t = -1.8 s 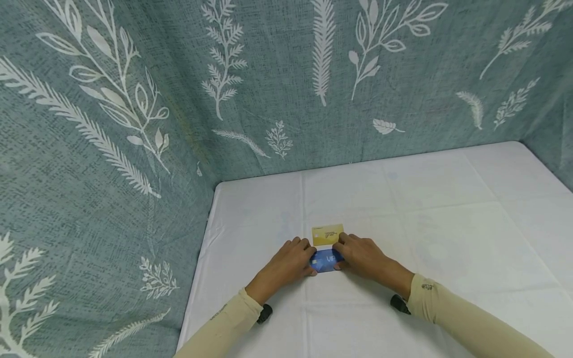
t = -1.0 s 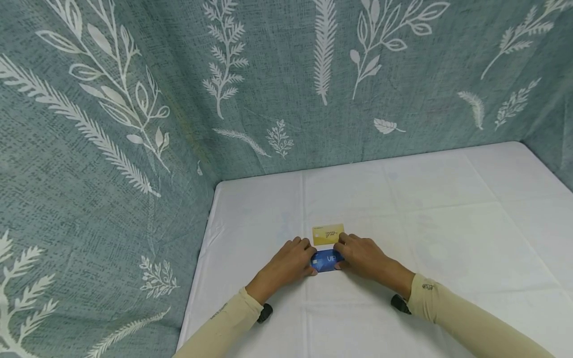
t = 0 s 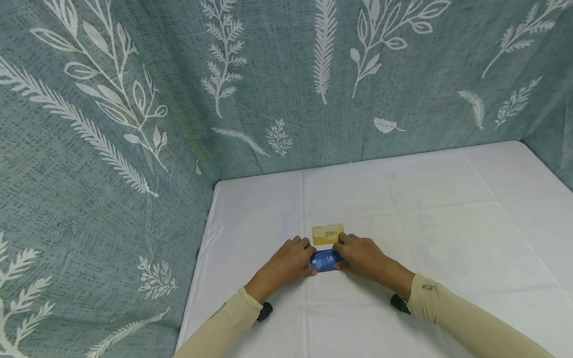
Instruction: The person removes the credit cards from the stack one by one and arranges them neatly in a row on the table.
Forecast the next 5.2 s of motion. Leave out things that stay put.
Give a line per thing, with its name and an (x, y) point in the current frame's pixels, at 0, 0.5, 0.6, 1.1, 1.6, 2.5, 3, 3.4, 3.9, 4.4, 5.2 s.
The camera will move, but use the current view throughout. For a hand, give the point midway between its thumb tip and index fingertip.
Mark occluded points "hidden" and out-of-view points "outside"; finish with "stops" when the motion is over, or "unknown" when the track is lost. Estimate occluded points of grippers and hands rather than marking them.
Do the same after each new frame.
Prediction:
left hand: (304, 260) (301, 254) (301, 253) (297, 243) (293, 235) (304, 234) stops
right hand: (322, 256) (323, 250) (323, 249) (329, 236) (329, 230) (323, 231) stops

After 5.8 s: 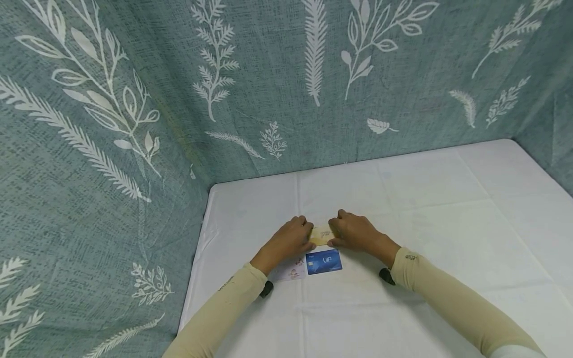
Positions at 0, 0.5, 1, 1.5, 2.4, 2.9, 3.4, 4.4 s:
gold card: (323, 235) (324, 234) (323, 233) (324, 233) (328, 234) (332, 236) (336, 238) (345, 242)
left hand: (302, 236) (301, 236) (302, 235) (303, 235) (307, 235) (311, 237) (315, 239) (323, 243)
right hand: (317, 234) (316, 234) (316, 233) (318, 232) (322, 233) (327, 235) (331, 236) (339, 240)

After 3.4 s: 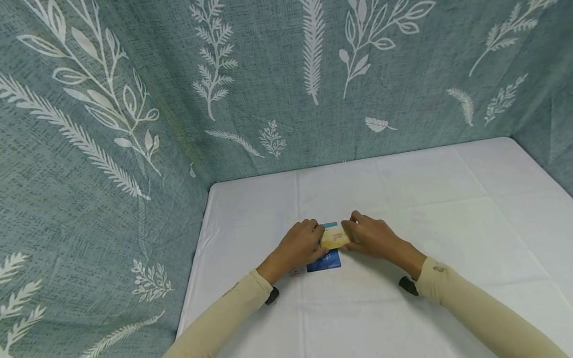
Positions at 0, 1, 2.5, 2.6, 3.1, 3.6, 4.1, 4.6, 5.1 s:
gold card: (335, 237) (344, 241) (354, 249) stops
left hand: (313, 238) (322, 242) (331, 248) (331, 249) stops
right hand: (330, 235) (338, 239) (349, 246) stops

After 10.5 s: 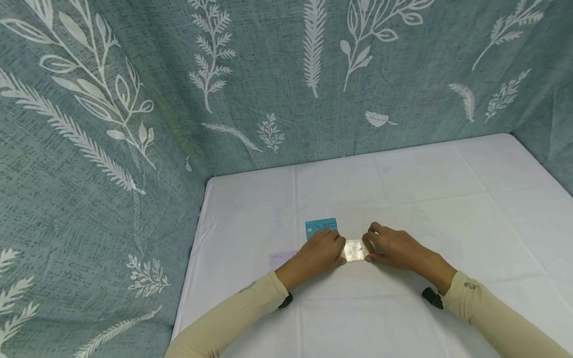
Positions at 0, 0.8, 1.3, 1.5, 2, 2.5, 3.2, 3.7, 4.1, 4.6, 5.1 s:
left hand: (330, 250) (331, 250) (331, 250) (331, 250) (327, 248) (313, 241) (299, 232) stops
right hand: (351, 248) (352, 249) (351, 249) (351, 248) (349, 243) (336, 231) (319, 225) stops

